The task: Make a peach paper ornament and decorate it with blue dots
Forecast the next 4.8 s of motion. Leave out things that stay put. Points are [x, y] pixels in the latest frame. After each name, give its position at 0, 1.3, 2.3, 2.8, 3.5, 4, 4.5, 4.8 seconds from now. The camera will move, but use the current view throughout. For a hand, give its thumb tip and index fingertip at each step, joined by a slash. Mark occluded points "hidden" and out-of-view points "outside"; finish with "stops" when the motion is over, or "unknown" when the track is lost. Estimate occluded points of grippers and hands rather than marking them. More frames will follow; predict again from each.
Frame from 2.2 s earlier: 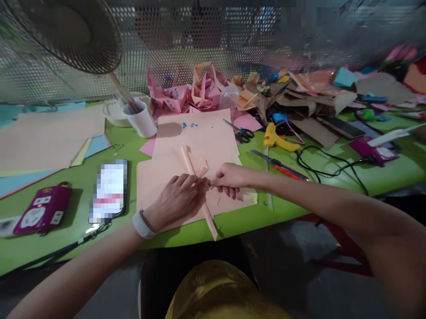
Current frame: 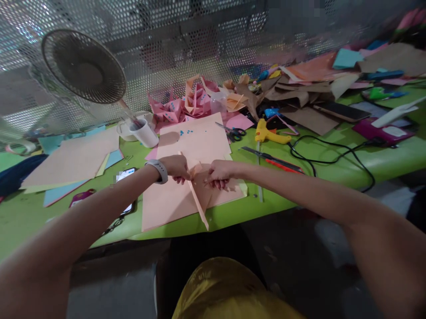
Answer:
folded peach paper ornament: [198, 186] [188, 186] [186, 181] [177, 164] [175, 166] [170, 163] [172, 162] [172, 158]
left hand: [193, 181]/[183, 183] [172, 156]/[169, 170] [186, 170]/[193, 165] unknown
right hand: [204, 185]/[210, 188] [196, 175]/[200, 173] [200, 175]/[206, 178] [187, 172]/[190, 171] [193, 185]/[183, 184] [189, 184]/[183, 182] [190, 170]/[197, 175] [191, 169]/[199, 174]

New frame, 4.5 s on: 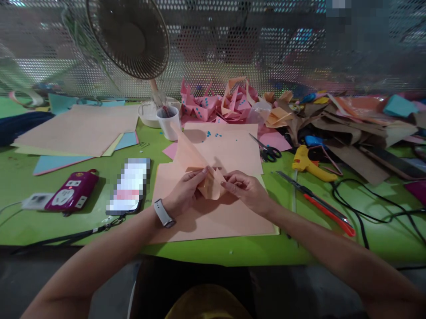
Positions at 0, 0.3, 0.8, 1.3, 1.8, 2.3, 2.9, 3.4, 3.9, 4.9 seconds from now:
folded peach paper ornament: [202, 167] [204, 164] [204, 165] [203, 165] [203, 166] [203, 166] [201, 164] [201, 165] [201, 165] [210, 156]
left hand: [212, 169]/[217, 171] [219, 176]/[224, 174] [220, 179]/[227, 174] [222, 180]/[227, 178] [223, 180]/[226, 181] [222, 180]/[226, 181] [219, 177]/[224, 176] [220, 177]/[224, 177] [219, 177]/[224, 177] [227, 189]/[221, 176]

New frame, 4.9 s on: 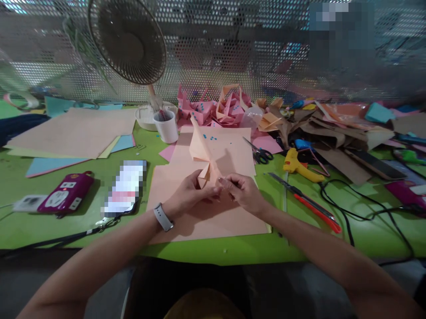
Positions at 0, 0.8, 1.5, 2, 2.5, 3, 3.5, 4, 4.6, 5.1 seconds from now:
folded peach paper ornament: [204, 158] [204, 157] [209, 158] [209, 166] [208, 163] [208, 163] stops
left hand: [221, 188]/[216, 177] [224, 190]/[211, 180] [217, 190]/[212, 173] [217, 186]/[210, 168] [217, 186]/[209, 174] [217, 186]/[210, 176] [217, 188]/[209, 175] [217, 185]/[210, 174] [218, 188]/[212, 178] [218, 187]/[215, 185]
right hand: [219, 181]/[226, 192] [220, 180]/[228, 191] [222, 182]/[224, 192] [217, 193]/[221, 199] [218, 198]/[217, 207] [219, 199]/[217, 209] [223, 199]/[220, 208] [219, 199]/[217, 208] [212, 200]/[214, 210] [212, 199]/[214, 210]

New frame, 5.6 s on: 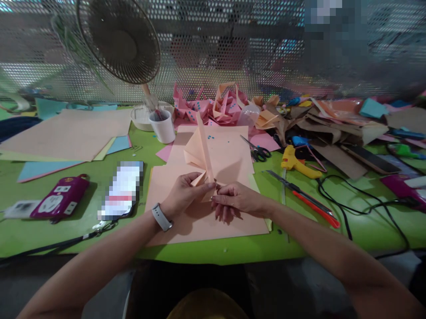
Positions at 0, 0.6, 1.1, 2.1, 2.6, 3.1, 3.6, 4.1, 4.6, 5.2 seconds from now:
folded peach paper ornament: [201, 159] [199, 160] [221, 181] [203, 176] [204, 174] [204, 170] [206, 165] stops
left hand: [216, 185]/[211, 186] [215, 183]/[214, 184] [212, 206]/[212, 190] [208, 175]/[205, 181] [210, 177]/[203, 186] [212, 176]/[208, 184] [215, 184]/[212, 186] [213, 181]/[217, 179] [216, 180]/[219, 185] [217, 182]/[222, 184]
right hand: [211, 199]/[213, 208] [211, 197]/[216, 209] [232, 170]/[239, 180] [222, 194]/[208, 187] [215, 207]/[205, 204] [216, 200]/[210, 197] [215, 201]/[210, 200] [216, 187]/[215, 193] stops

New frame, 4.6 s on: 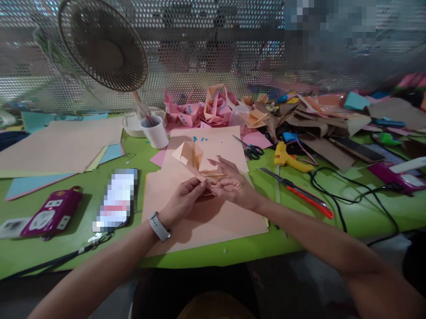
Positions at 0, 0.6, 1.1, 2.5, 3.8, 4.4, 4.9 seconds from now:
left hand: [210, 182]/[214, 186] [211, 184]/[216, 185] [212, 184]/[217, 185] [211, 183]/[216, 187] [209, 181]/[214, 185] [204, 176]/[208, 179] [205, 176]/[209, 182]

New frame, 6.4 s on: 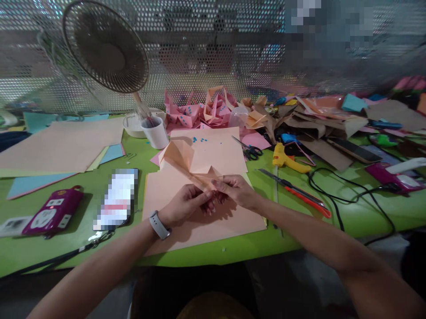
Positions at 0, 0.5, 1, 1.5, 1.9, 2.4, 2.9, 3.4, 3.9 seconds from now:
folded peach paper ornament: [190, 169] [205, 157] [208, 178] [207, 173] [202, 177] [203, 177] [203, 182] [202, 162] [205, 173]
left hand: [215, 192]/[216, 205] [209, 181]/[205, 192] [195, 187]/[183, 194] [190, 171]/[192, 165] [187, 169]/[186, 168] [182, 176]/[190, 169] [181, 171]/[190, 167] [187, 171]/[199, 167] [196, 182]/[199, 179]
right hand: [212, 183]/[213, 198] [213, 182]/[210, 190] [251, 141]/[233, 146] [229, 160]/[226, 158] [222, 172]/[220, 168] [222, 173]/[221, 171] [216, 182]/[214, 186] [214, 171]/[216, 178] [209, 175]/[212, 181]

